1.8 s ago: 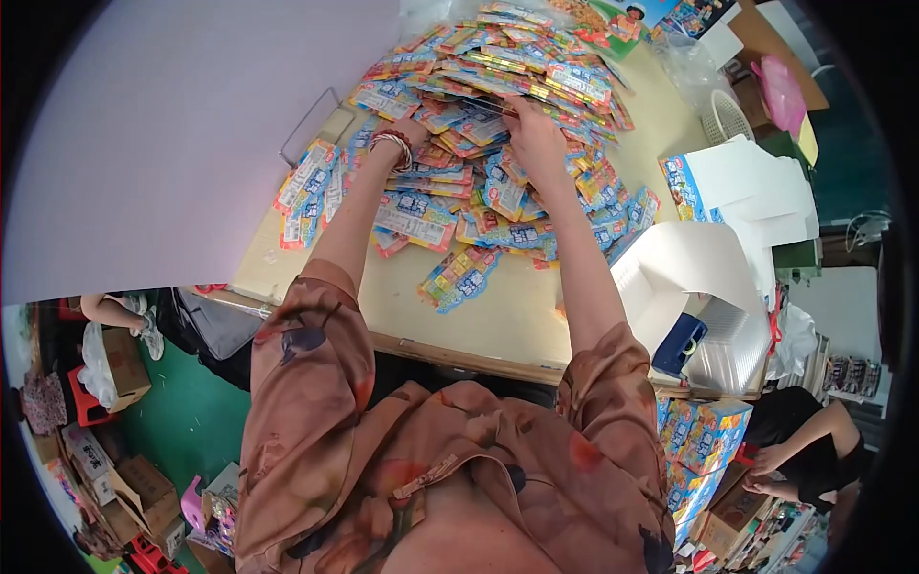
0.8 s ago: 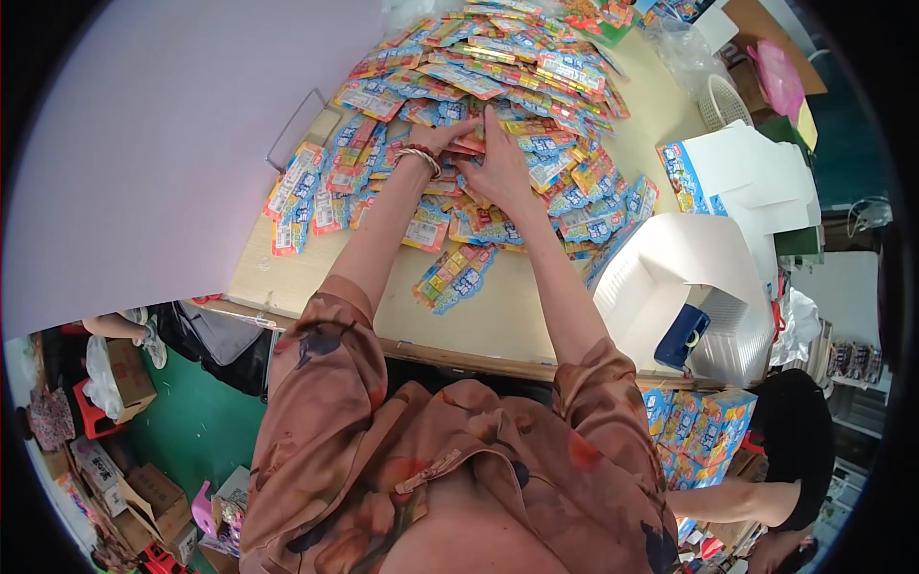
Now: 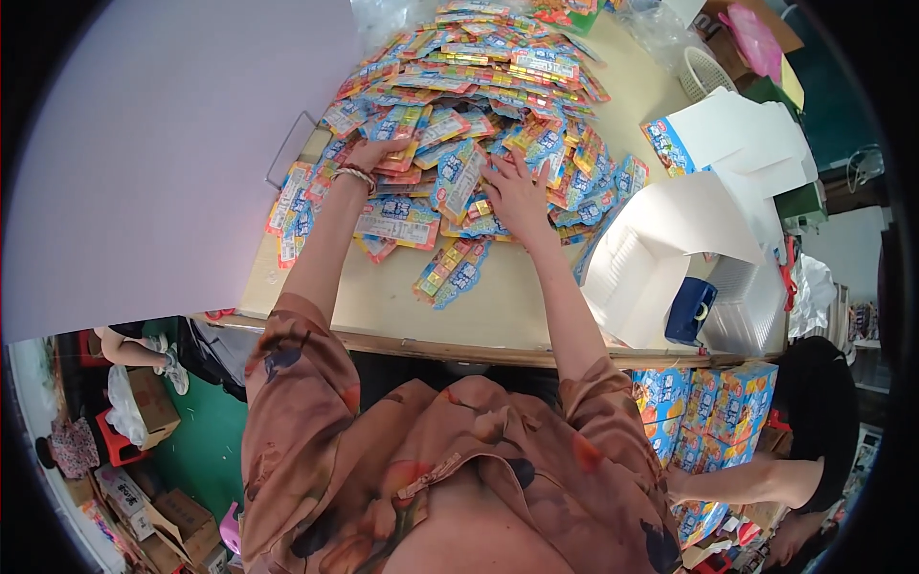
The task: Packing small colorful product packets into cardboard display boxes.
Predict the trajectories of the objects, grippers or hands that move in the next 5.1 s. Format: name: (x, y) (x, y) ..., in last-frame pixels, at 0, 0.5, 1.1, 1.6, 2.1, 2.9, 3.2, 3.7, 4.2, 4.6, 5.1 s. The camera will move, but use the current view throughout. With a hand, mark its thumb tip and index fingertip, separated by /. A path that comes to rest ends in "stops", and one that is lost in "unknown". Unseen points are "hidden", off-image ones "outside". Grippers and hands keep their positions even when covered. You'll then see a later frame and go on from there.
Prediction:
stack of colorful candy packets: (395, 132) (356, 172) (432, 257) (455, 299) (455, 294) (449, 291) (462, 289) (459, 290) (465, 291) (461, 296) (444, 299)
flat blister packet: hidden hidden hidden hidden (488, 302) (541, 281) (825, 274) (811, 252) hidden hidden hidden
left hand: (406, 138)/(401, 144) (372, 193)/(345, 172) (416, 301)/(387, 262) (413, 329)/(422, 301) (415, 321)/(428, 293) (417, 318)/(426, 287) (418, 316)/(429, 284) (413, 316)/(427, 286) (422, 316)/(426, 255) (424, 321)/(452, 283) (425, 321)/(450, 299)
right hand: (486, 188)/(485, 170) (472, 211)/(483, 173) (494, 276)/(524, 216) (512, 315)/(523, 281) (511, 307)/(507, 295) (597, 283)/(598, 274) (837, 307)/(840, 304) (819, 260)/(819, 245) (800, 245)/(805, 231) (496, 281)/(492, 272) (449, 283)/(447, 269)

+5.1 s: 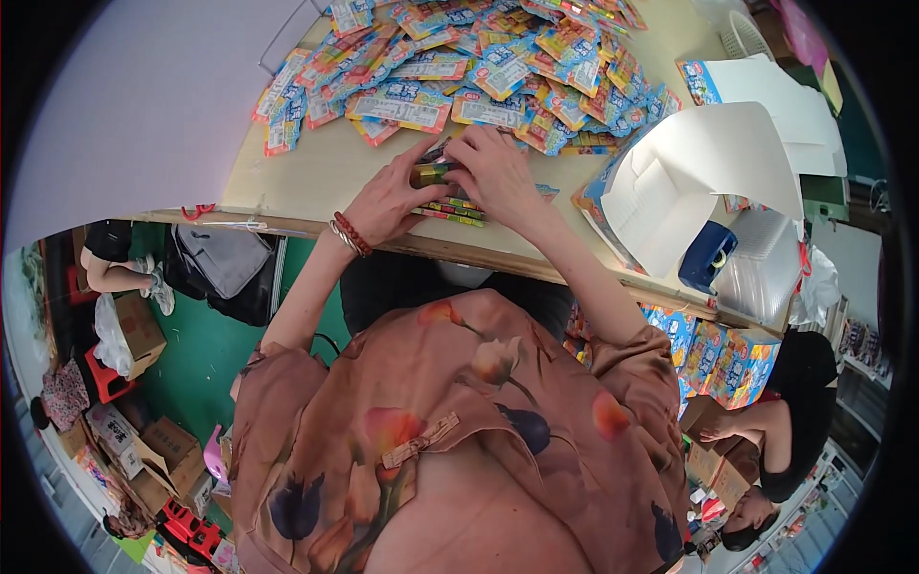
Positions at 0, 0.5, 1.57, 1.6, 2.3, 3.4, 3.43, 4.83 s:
stack of colorful candy packets: (448, 192) (481, 189) (484, 195) (485, 196) (486, 205) (471, 226) stops
left hand: (424, 217)/(455, 192) (432, 213)/(460, 179) (439, 225)/(456, 154) (440, 227)/(458, 157) (442, 224)/(485, 153) (436, 240)/(469, 199) (436, 239)/(468, 199) (434, 240)/(462, 190)
right hand: (455, 174)/(454, 158) (579, 100)/(597, 74) (554, 178)/(550, 158) (554, 183)/(553, 161) (534, 195)/(529, 194) (514, 173)/(514, 161) (513, 166)/(513, 158) (595, 183)/(587, 175)

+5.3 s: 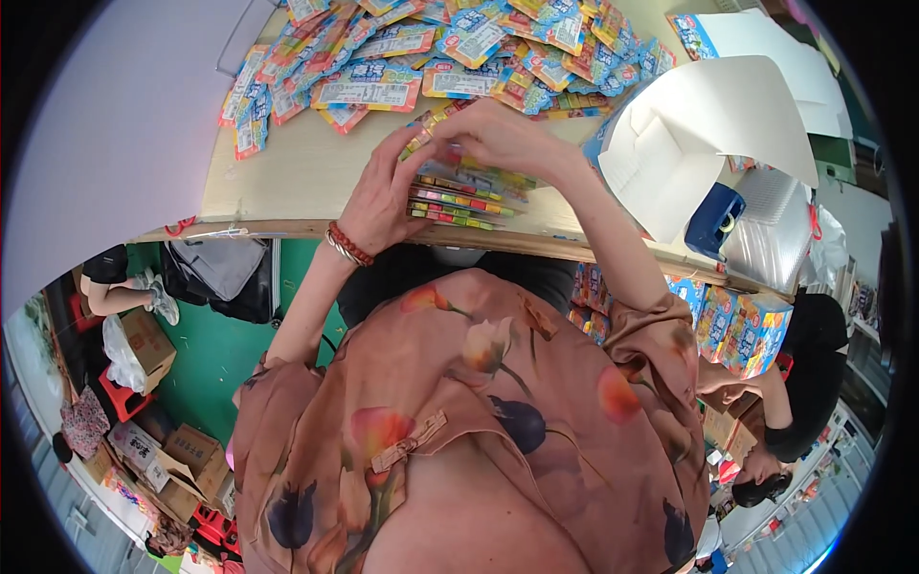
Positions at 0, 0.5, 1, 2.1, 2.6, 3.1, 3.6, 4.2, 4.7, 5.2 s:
stack of colorful candy packets: (462, 194) (464, 191) (464, 191) (453, 190) (450, 185) (446, 185) (454, 189) (457, 185) (467, 175) (463, 199)
left hand: (428, 215)/(440, 149) (426, 213)/(452, 128) (421, 219)/(435, 133) (418, 221)/(417, 142) (430, 213)/(392, 123) (428, 213)/(414, 125) (428, 216)/(423, 128) (438, 220)/(407, 131) (442, 205)/(391, 106) (441, 240)/(426, 141)
right hand: (456, 145)/(448, 145) (509, 212)/(496, 158) (510, 214)/(498, 164) (488, 108)/(476, 101) (474, 154)/(472, 155) (488, 200)/(485, 193) (527, 193)/(509, 180) (489, 153)/(472, 148) (536, 163)/(512, 137) (528, 173)/(504, 173)

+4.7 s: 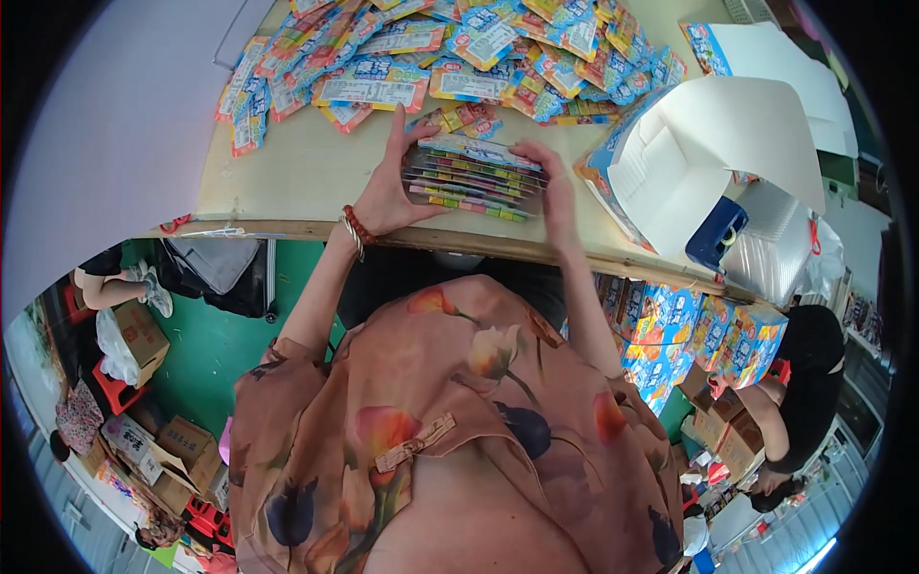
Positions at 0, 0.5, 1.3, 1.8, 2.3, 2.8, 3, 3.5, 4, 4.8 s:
stack of colorful candy packets: (474, 178) (469, 202) (451, 210) (454, 195) (450, 187) (450, 197) (447, 195) (451, 183) (452, 182) (464, 181)
blue packet of multicolored candies: (459, 122) (459, 122) (454, 137) (484, 140) (454, 154) (447, 157) (439, 156) (446, 146) hidden hidden
colorful packet with white label: (370, 85) (370, 85) (370, 85) (370, 85) (370, 85) (365, 83) (369, 77) (424, 88) (456, 143) hidden
left hand: (446, 207)/(398, 104) (444, 243)/(433, 142) (421, 236)/(424, 176) (427, 234)/(396, 128) (420, 226)/(376, 122) (415, 230)/(422, 153) (415, 223)/(421, 148) (430, 212)/(396, 108) (434, 214)/(391, 105) (442, 220)/(416, 114)
right hand: (546, 170)/(520, 140) (535, 179)/(511, 177) (466, 144)/(471, 115) (493, 158)/(493, 130) (514, 152)/(505, 159) (432, 79)/(395, 65) (435, 80)/(401, 70) (426, 106)/(416, 81) (448, 125)/(464, 132) (556, 190)/(543, 149)

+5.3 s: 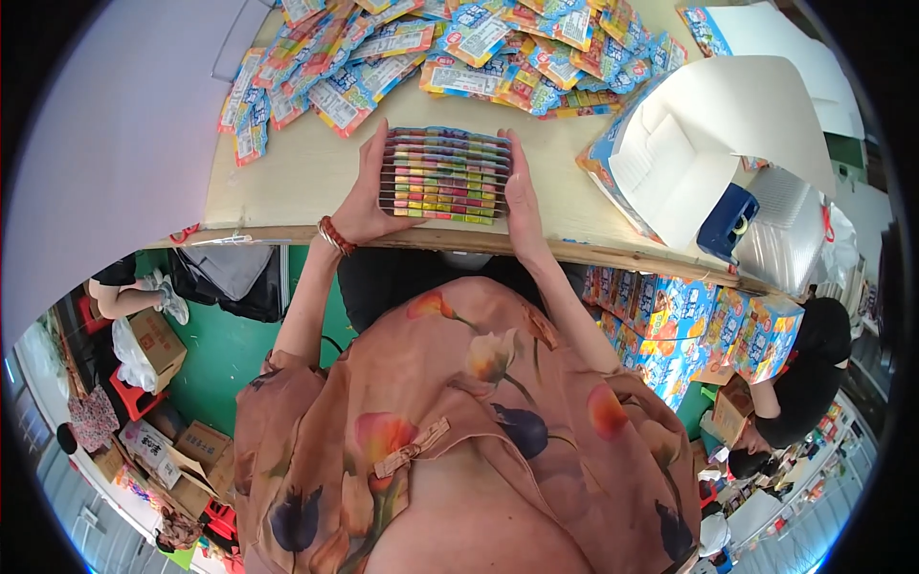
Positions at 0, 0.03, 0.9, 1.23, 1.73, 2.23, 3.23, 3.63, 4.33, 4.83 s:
stack of colorful candy packets: (445, 175) (445, 177) (445, 167) (444, 168) (445, 182) (443, 185) (703, 194) (718, 203) (704, 205) (678, 199)
left hand: (428, 217)/(380, 121) (428, 217)/(380, 121) (426, 219)/(371, 122) (422, 219)/(372, 122) (428, 223)/(399, 128) (422, 227)/(402, 138) (561, 169)/(639, 104) (626, 165)/(685, 137) (622, 187)/(671, 138) (610, 176)/(653, 136)
right hand: (518, 174)/(510, 134) (522, 171)/(510, 132) (507, 160)/(515, 127) (506, 160)/(513, 129) (510, 170)/(516, 141) (499, 195)/(519, 137) (627, 224)/(690, 159) (648, 227)/(709, 183) (670, 225)/(674, 225) (668, 229)/(661, 229)

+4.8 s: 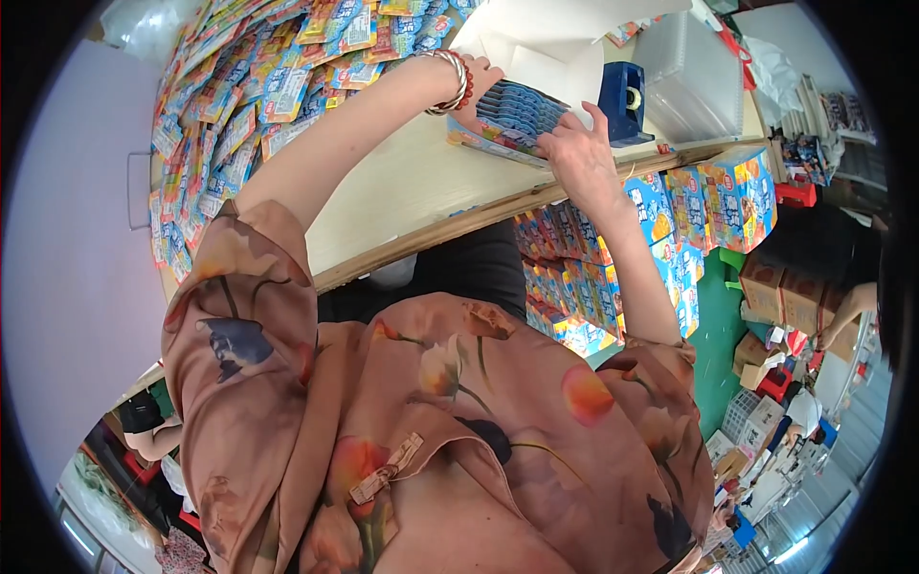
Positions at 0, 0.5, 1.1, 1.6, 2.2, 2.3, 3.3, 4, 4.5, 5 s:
stack of colorful candy packets: (517, 115) (519, 115) (530, 117) (521, 117) (427, 72) stops
white cardboard display box: (537, 75) (539, 66) (546, 54) (555, 49) (568, 56) stops
fanned bunch of colorful packets: hidden hidden hidden hidden hidden hidden (323, 1) (324, 41) (356, 29) (321, 76)
small bunch of colorful packets: hidden hidden hidden hidden hidden hidden hidden (274, 87) (263, 102) (235, 111)
left hand: (473, 135)/(498, 74) (469, 134)/(500, 83) (493, 119)/(527, 75) (492, 158)/(541, 69) (264, 49)/(266, 52) (263, 47)/(268, 49) (292, 7)/(287, 28) (259, 92)/(262, 87) (245, 107)/(252, 108) (254, 127)/(232, 122)
right hand: (553, 149)/(547, 153) (553, 151)/(545, 153) (586, 106)/(587, 73) (553, 57)/(565, 32) outside outside outside (355, 33)/(377, 21) (403, 41)/(434, 34) (371, 83)/(395, 72)

